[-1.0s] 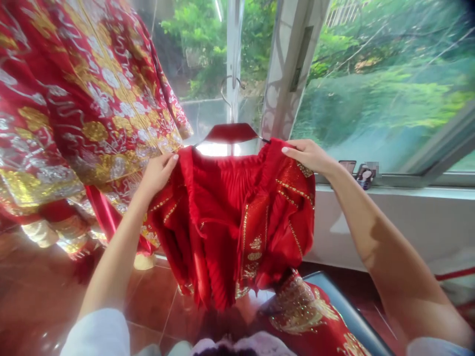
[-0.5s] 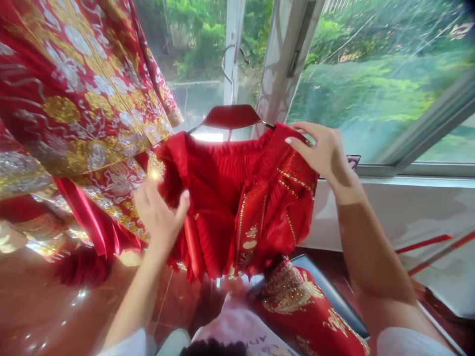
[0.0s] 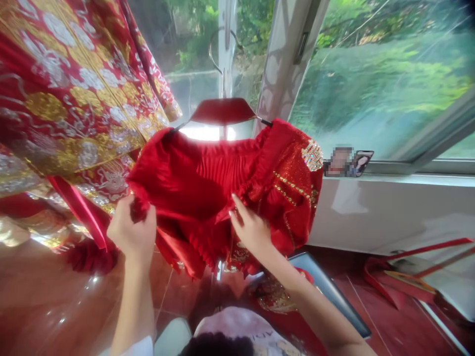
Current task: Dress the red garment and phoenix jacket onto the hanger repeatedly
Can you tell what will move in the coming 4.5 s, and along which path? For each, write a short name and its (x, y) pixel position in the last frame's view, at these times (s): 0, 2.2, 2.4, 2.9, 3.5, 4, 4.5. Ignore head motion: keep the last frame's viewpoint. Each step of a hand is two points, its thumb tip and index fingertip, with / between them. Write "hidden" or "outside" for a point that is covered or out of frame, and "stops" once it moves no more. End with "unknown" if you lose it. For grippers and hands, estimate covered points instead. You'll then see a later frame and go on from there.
red pleated skirt with gold trim: (226, 198) (236, 191) (231, 198) (220, 204) (226, 195) (246, 195) (229, 201)
right hand: (229, 213)/(229, 198) (239, 232)/(241, 242) (237, 211)/(237, 217) (242, 191)/(241, 211) (219, 230)/(227, 240) (218, 246)/(219, 258) (230, 209)/(240, 203)

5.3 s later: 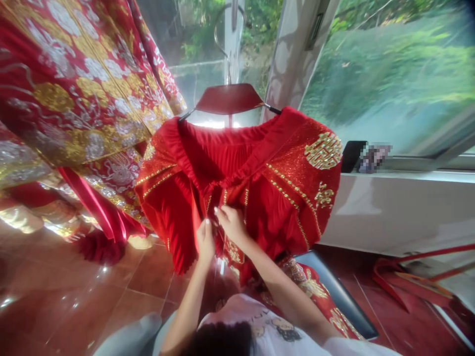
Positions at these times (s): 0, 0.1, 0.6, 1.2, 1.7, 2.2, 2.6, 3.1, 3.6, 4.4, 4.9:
red pleated skirt with gold trim: (234, 188) (235, 193) (236, 188) (236, 190) (235, 187) (233, 186) (232, 185) (233, 195) (235, 211) (226, 214) (224, 216)
left hand: (209, 221)/(215, 232) (212, 227)/(219, 238) (211, 234)/(214, 226) (218, 207)/(218, 206) (217, 216)/(215, 220) (213, 220)/(216, 199) (210, 227)/(200, 211) (204, 228)/(209, 221) (167, 206)/(168, 207) (220, 185)/(214, 176) (218, 176)/(213, 174)
right hand: (216, 210)/(219, 222) (221, 218)/(224, 231) (220, 226)/(218, 238) (219, 236)/(225, 250) (218, 238)/(222, 249) (218, 237)/(225, 250) (221, 233)/(224, 247) (217, 233)/(217, 244) (289, 188)/(277, 181) (242, 169)/(238, 169) (246, 154)/(244, 165)

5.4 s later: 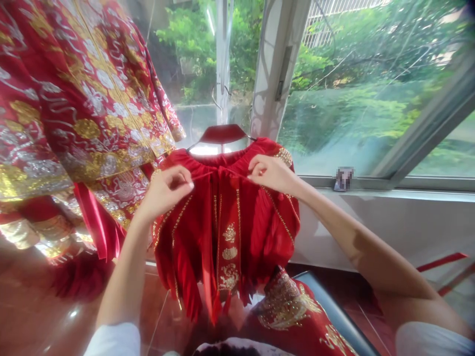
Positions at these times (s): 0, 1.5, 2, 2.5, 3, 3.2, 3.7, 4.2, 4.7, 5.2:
red pleated skirt with gold trim: (225, 222) (227, 214) (228, 214) (228, 214) (228, 211) (228, 211) (223, 213) (224, 212) (226, 211) (224, 208)
left hand: (193, 184)/(189, 186) (209, 178)/(210, 180) (209, 173)/(209, 172) (211, 173)/(206, 172) (207, 176)/(198, 180) (197, 168)/(194, 162) (180, 154)/(179, 149) (182, 153)/(178, 158) (179, 151)/(176, 156) (211, 195)/(207, 191)
right hand: (252, 176)/(254, 171) (244, 171)/(236, 157) (243, 164)/(239, 152) (244, 162)/(240, 162) (247, 164)/(241, 164) (258, 155)/(255, 152) (282, 145)/(272, 154) (270, 150)/(274, 156) (281, 145)/(280, 156) (244, 199)/(244, 196)

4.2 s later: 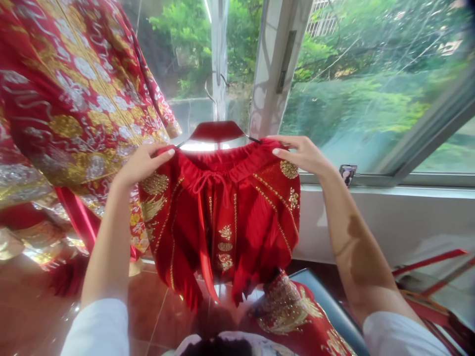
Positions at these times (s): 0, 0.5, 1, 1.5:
left hand: (174, 155)/(171, 160) (171, 152)/(169, 157) (208, 200)/(203, 195) (209, 225)/(208, 231)
right hand: (273, 150)/(276, 156) (285, 145)/(282, 156) (243, 204)/(243, 199) (240, 234)/(239, 236)

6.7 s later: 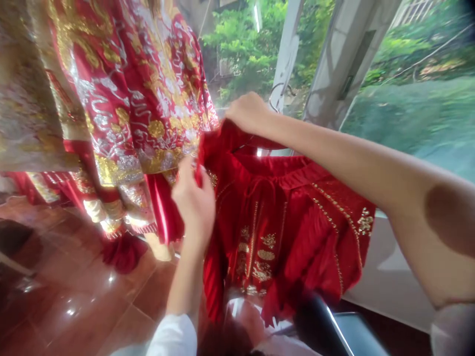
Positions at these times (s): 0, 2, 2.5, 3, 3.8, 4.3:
red jacket with gold phoenix embroidery: (210, 158) (226, 202) hidden hidden (237, 214) (467, 168)
red hanger with metal hook: (256, 138) (256, 138) (294, 129) (298, 130) (296, 133) (294, 137)
left hand: (197, 168)/(191, 155) (266, 139)/(260, 128) (310, 125)/(310, 125) (309, 120)/(315, 124) (339, 119)/(324, 122) (340, 116)/(321, 120)
right hand: (234, 111)/(235, 125) (276, 137)/(279, 140) unknown

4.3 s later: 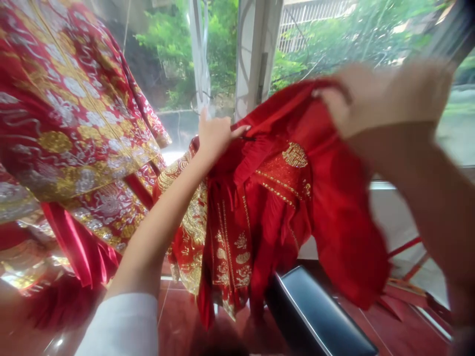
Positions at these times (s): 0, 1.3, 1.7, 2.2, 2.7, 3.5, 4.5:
red jacket with gold phoenix embroidery: (312, 158) (223, 199) (217, 201) (215, 199) (217, 196) (208, 195) (220, 193)
red hanger with metal hook: (219, 143) (206, 142) stops
left hand: (244, 125)/(235, 128) (172, 141)/(157, 155) (171, 169)/(162, 161) (187, 227)/(175, 217) (167, 247)/(169, 236) (188, 252)/(179, 243) (210, 246)/(208, 240)
right hand: (317, 104)/(330, 102) (228, 128)/(234, 137) (260, 158)/(255, 152) (234, 217)/(237, 203) (248, 222)/(253, 209) (262, 232)/(263, 226) (213, 230)/(215, 227)

